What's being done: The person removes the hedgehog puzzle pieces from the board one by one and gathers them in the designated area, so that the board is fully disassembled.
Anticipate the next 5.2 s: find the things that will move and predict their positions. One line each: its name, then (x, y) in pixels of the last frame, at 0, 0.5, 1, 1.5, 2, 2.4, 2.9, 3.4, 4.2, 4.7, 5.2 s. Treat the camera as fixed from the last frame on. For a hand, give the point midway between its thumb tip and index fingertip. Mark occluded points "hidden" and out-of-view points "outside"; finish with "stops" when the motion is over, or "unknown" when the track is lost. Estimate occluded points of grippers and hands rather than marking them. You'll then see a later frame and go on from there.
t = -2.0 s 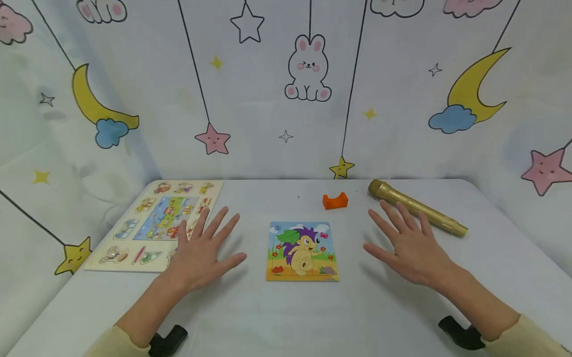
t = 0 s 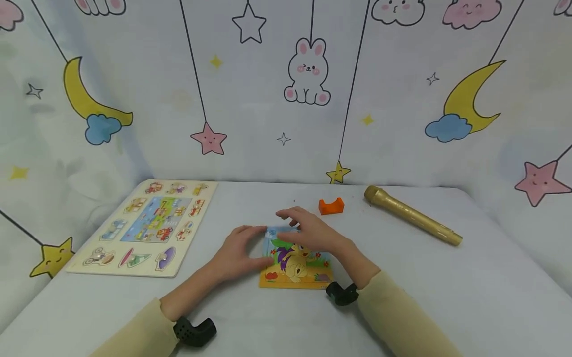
puzzle piece with blue sky and green leaves: (276, 237) (276, 237) (276, 237) (277, 236) (277, 236) (277, 234) (279, 233) (302, 220) (341, 234) stops
right hand: (278, 227) (278, 234) (279, 240) (279, 240) (279, 238) (278, 237) (279, 231) (302, 214) (341, 227) (341, 230) (340, 235)

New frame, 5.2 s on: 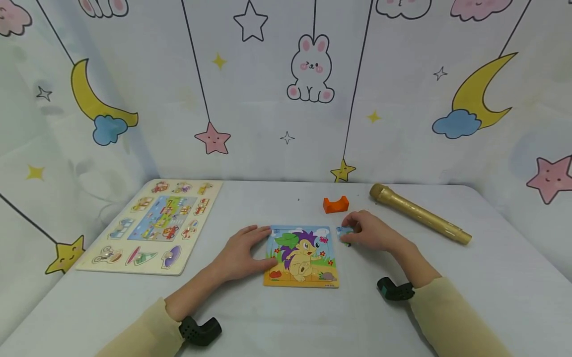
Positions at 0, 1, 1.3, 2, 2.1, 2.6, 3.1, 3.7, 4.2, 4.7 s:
puzzle piece with purple head spikes: (300, 238) (300, 238) (300, 238) (300, 238) (301, 238) (300, 237) (299, 235) (301, 232) (325, 223) (356, 232)
right hand: (344, 234) (326, 224) (310, 224) (301, 240) (301, 241) (301, 241) (300, 235) (304, 228) (329, 219) (357, 227)

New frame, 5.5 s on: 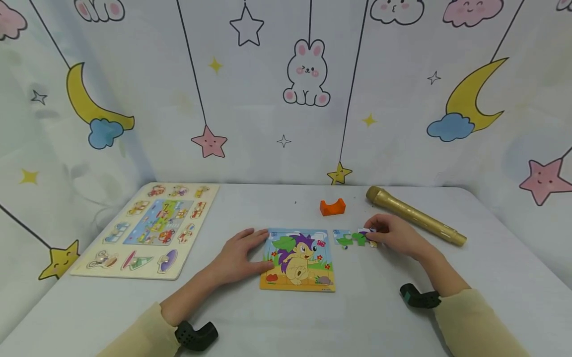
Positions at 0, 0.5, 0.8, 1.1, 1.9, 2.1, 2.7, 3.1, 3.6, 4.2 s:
right hand: (368, 234) (367, 236) (368, 238) (366, 238) (358, 227) (338, 227) (311, 242) (312, 245) (310, 242) (317, 233)

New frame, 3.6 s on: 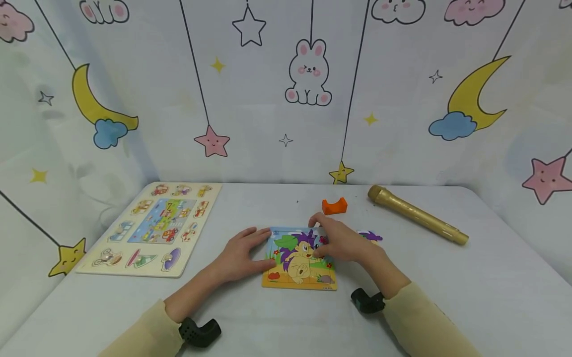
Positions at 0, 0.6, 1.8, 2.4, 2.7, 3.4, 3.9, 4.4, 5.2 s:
puzzle piece with cloud and pink butterfly: (319, 238) (322, 230) (392, 236) (390, 238) stops
right hand: (312, 241) (319, 232) (388, 233) (387, 236) (387, 238) (389, 239) (386, 228) (352, 220) (289, 241)

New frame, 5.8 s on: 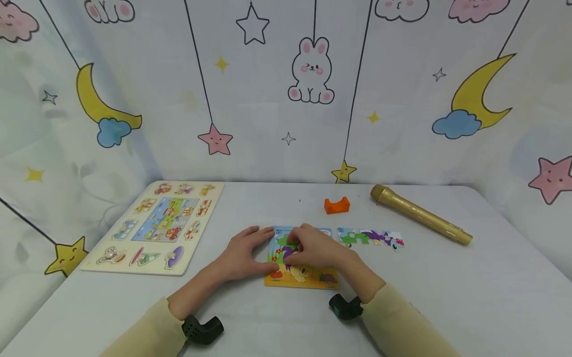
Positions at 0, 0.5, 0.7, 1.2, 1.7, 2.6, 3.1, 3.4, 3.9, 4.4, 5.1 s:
puzzle piece with red flowers and purple spikes: (281, 255) (281, 254) (281, 254) (282, 249) (291, 241) (349, 254) stops
right hand: (287, 254) (287, 252) (286, 248) (288, 245) (296, 235) (353, 246) (356, 250) (356, 251) (358, 252) (363, 255) (363, 249)

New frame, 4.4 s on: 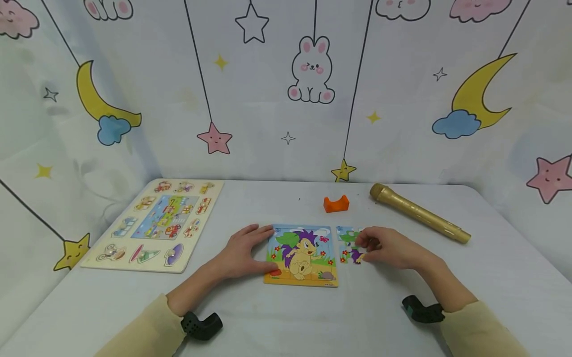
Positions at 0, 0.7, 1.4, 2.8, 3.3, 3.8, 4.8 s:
puzzle piece with tan hedgehog body: (301, 256) (301, 256) (301, 256) (301, 249) (304, 243) (322, 234) (378, 248)
right hand: (362, 253) (361, 248) (311, 244) (297, 246) (301, 238) (321, 224) (376, 236)

